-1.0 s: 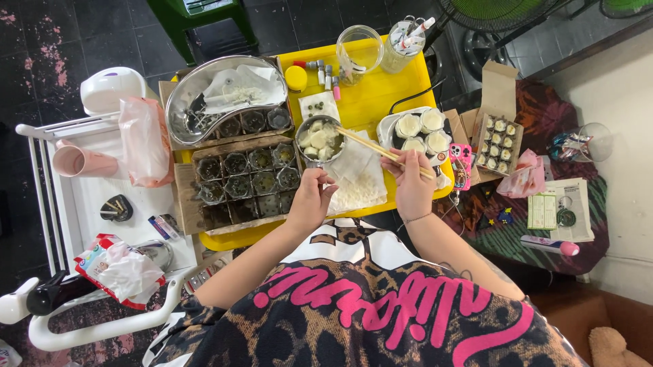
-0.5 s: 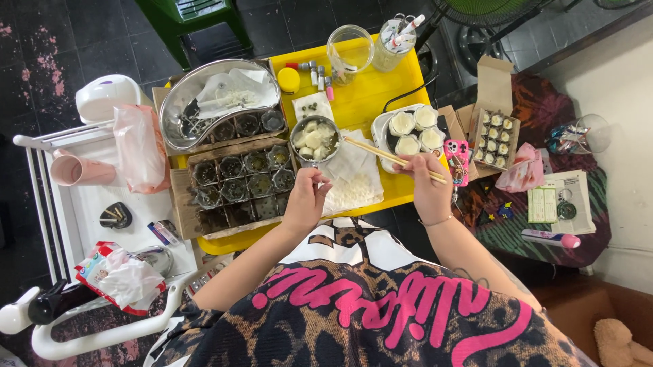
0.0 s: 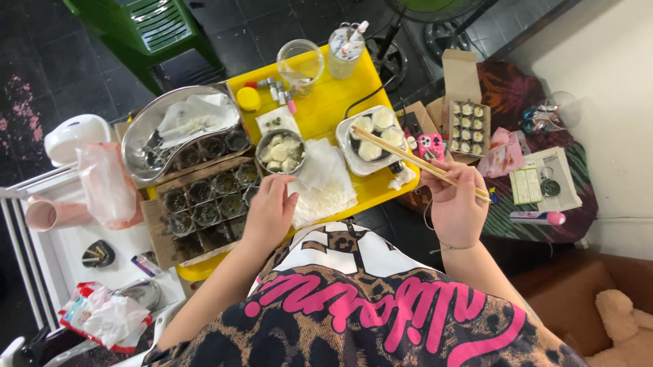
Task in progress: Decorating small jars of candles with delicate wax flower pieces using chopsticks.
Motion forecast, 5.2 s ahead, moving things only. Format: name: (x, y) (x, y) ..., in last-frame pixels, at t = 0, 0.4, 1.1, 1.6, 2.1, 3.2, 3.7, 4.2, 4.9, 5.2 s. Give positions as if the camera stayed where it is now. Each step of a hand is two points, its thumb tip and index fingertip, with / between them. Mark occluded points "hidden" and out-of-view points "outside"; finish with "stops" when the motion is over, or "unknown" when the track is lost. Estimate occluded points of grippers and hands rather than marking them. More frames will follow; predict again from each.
wooden chopsticks: (419, 163) (474, 158) (484, 152) (478, 151) (494, 149) (504, 150) (497, 145) (450, 157) (379, 190) (370, 188)
small glass candle jar with cream wax: (383, 119) (383, 119) (383, 119) (383, 119) (385, 120) (390, 121) (367, 114) (335, 185) (331, 193) (334, 192)
left hand: (295, 196)/(292, 181) (351, 174)/(349, 157) (384, 169)/(362, 118) (388, 171)/(367, 111) (389, 127)/(400, 105) (396, 128)/(402, 108) (383, 124)/(379, 99) (341, 197)/(331, 180) (338, 206)/(323, 187) (340, 206)/(327, 187)
right hand: (471, 172)/(450, 178) (529, 169)/(506, 172) (537, 158)/(516, 166) (528, 158)/(509, 165) (551, 163)/(528, 167) (557, 166)/(537, 169) (556, 161)/(536, 163) (511, 143)/(492, 157) (401, 172)/(395, 184) (381, 172)/(378, 184)

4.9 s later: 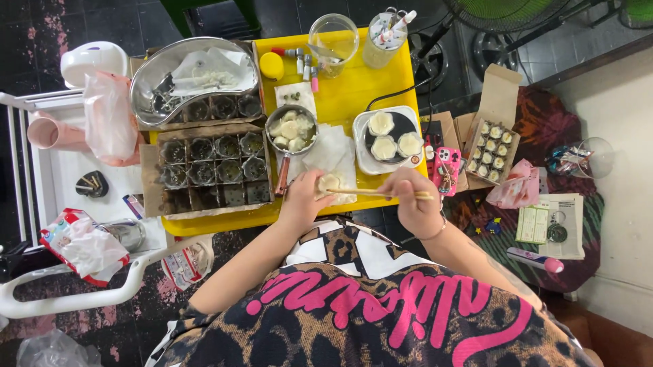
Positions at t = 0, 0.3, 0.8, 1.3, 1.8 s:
wooden chopsticks: (377, 193) (368, 188) (360, 202) (357, 207) (353, 211)
right hand: (405, 181)/(395, 190) (384, 175)/(378, 187) (371, 191)/(368, 201) (360, 202)/(360, 208) (351, 211)/(354, 213)

